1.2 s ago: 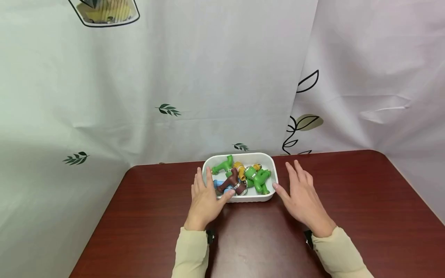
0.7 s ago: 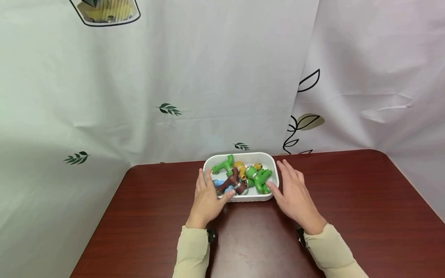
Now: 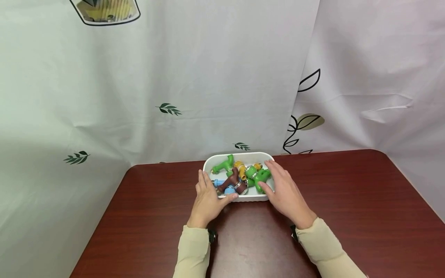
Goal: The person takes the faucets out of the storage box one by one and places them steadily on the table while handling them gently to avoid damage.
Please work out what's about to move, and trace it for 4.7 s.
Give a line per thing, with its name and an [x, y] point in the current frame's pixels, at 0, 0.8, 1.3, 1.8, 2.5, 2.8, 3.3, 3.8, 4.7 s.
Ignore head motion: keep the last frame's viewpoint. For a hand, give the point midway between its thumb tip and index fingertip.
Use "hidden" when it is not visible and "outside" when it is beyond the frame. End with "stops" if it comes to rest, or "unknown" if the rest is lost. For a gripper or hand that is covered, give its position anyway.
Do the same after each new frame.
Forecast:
green faucet: [259, 176] [259, 176] [256, 175] [255, 176] [255, 176] [256, 176] [257, 173] [259, 168] [270, 164]
right hand: [261, 174] [253, 175] [251, 175] [251, 178] [252, 178] [252, 177] [254, 175] [256, 172] [269, 168]

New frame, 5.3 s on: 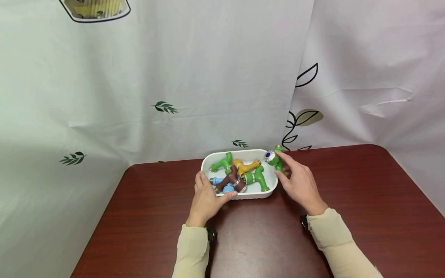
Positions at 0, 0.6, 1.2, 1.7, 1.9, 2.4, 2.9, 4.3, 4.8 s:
green faucet: [276, 160] [286, 161] [289, 164] [289, 170] stops
right hand: [275, 163] [286, 161] [292, 165] [292, 171] [291, 172] [290, 177] [291, 175] [291, 170] [280, 168]

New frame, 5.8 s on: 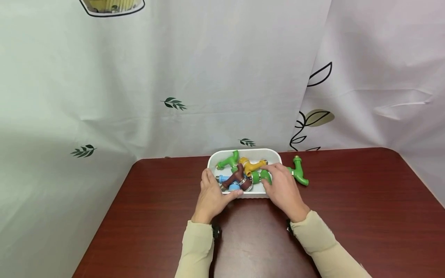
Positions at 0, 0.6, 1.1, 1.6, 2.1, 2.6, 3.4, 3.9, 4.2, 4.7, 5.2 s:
brown faucet: [238, 178] [238, 178] [238, 178] [237, 177] [238, 178] [238, 178] [237, 177] [238, 174] [240, 170] [243, 166] [247, 164]
right hand: [260, 175] [248, 178] [245, 181] [243, 182] [243, 186] [241, 188] [239, 186] [241, 180] [243, 176] [248, 171] [252, 168]

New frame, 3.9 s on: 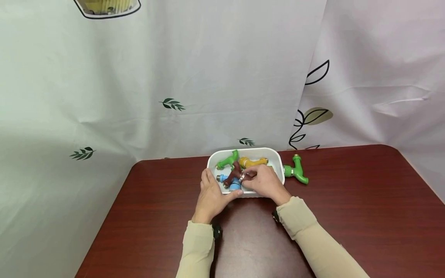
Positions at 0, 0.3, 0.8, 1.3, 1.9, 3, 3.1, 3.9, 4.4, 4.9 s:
brown faucet: [237, 174] [239, 170] [243, 165] [246, 164] [253, 163] [265, 161] [266, 160] [285, 151] [298, 153] [307, 155]
right hand: [240, 180] [243, 176] [247, 170] [251, 167] [259, 165] [270, 164] [271, 165] [293, 155] [306, 155] [316, 155]

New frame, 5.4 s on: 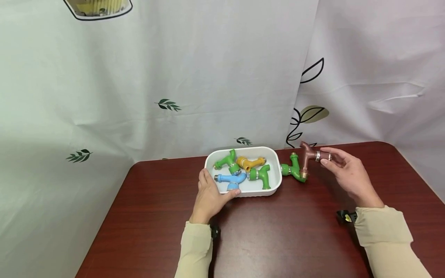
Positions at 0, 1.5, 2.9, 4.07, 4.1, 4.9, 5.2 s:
brown faucet: [311, 156] [317, 164] [315, 164] stops

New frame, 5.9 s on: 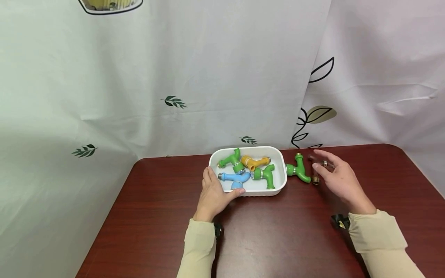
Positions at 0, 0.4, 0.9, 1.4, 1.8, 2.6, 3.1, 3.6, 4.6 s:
right hand: [314, 157] [303, 160] [287, 166] [274, 170] [265, 171] [255, 177] [255, 177] [255, 176] [251, 176]

